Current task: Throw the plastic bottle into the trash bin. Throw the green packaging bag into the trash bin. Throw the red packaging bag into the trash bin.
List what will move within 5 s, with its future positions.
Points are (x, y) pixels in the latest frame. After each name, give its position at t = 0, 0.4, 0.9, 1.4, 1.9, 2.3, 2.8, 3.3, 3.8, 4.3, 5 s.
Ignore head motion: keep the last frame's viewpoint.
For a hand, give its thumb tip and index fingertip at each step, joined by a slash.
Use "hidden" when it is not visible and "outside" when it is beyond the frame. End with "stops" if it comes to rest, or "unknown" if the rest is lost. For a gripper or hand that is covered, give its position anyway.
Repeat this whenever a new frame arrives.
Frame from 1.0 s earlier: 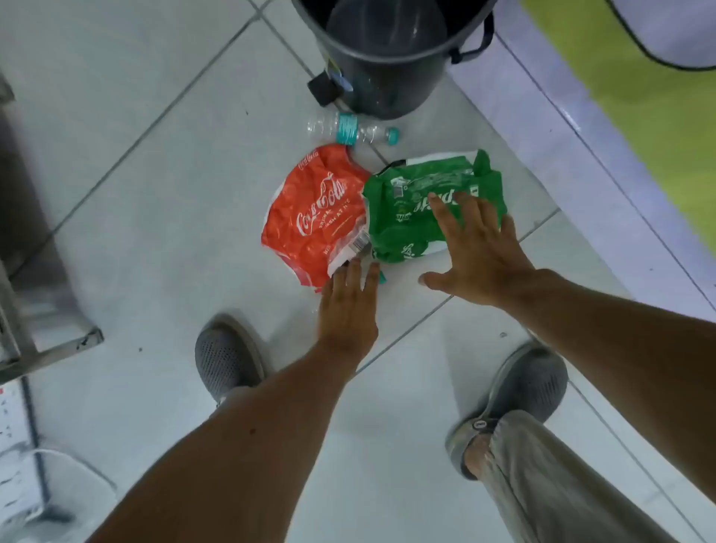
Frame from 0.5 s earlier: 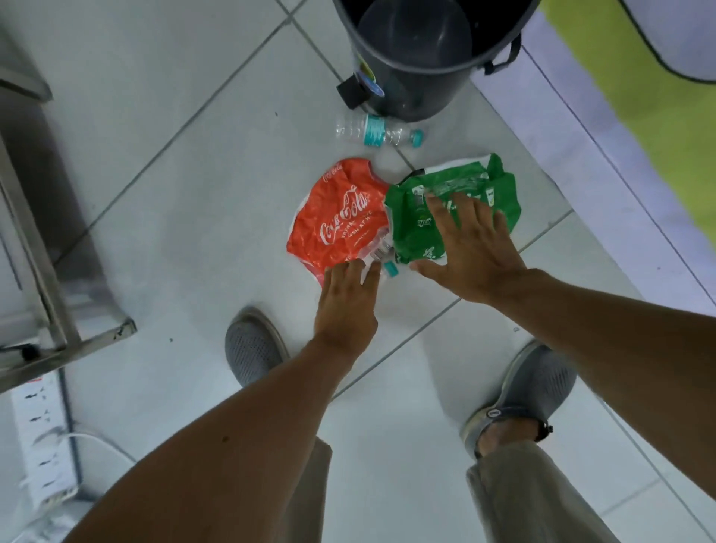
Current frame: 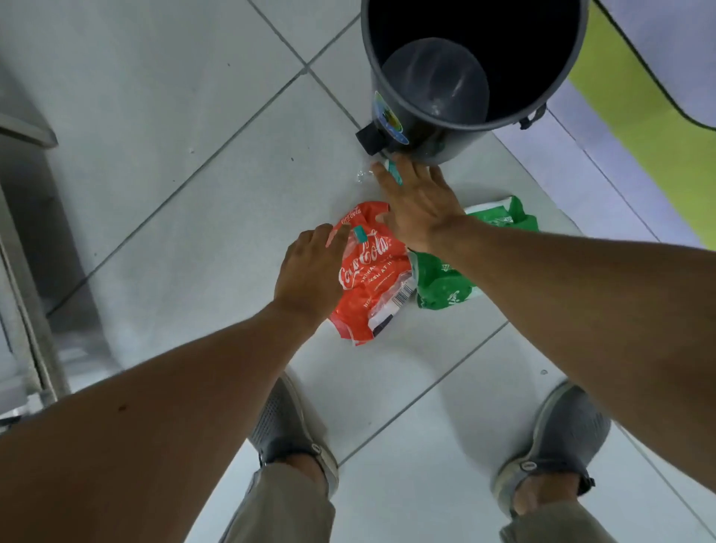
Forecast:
clear plastic bottle with teal cap and label: (389, 171) (372, 194) (387, 211) (490, 58) (472, 58) (451, 82) (451, 82) (451, 82) hidden hidden hidden
clear plastic bottle with teal cap and label: (348, 238) (344, 239) (322, 232) (405, 67) (417, 59) (404, 107) (404, 107) (404, 107) hidden hidden hidden
green Sprite packaging bag: (464, 257) (464, 257) (464, 257) (464, 257) (464, 257) (464, 257) (466, 251) (489, 252) (502, 54) (441, 78) (473, 50)
left hand: (338, 279)/(341, 232) (333, 268)/(332, 223) (294, 274)/(297, 202) (406, 56)/outside outside (465, 277)/(448, 219) (451, 284)/(454, 236) (476, 294)/(487, 246) (500, 51)/outside (424, 56)/(422, 9) (416, 339)/(352, 279)
right hand: (378, 218)/(379, 158) (377, 224)/(377, 173) (431, 233)/(404, 165) (583, 63)/outside (501, 46)/outside (524, 267)/(528, 203) (503, 276)/(482, 237) (559, 295)/(541, 260) (654, 36)/outside (487, 80)/(467, 26) (413, 302)/(369, 259)

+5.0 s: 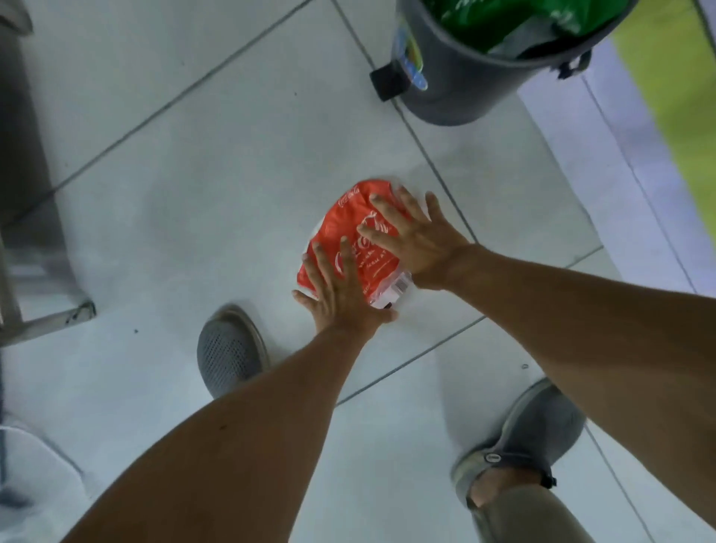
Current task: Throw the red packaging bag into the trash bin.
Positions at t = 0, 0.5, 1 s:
red Coca-Cola packaging bag: (360, 242) (369, 240) outside
left hand: (398, 311)/(340, 237) (373, 279)/(352, 237) (508, 10)/outside
right hand: (402, 271)/(362, 217) (398, 258)/(386, 228) outside

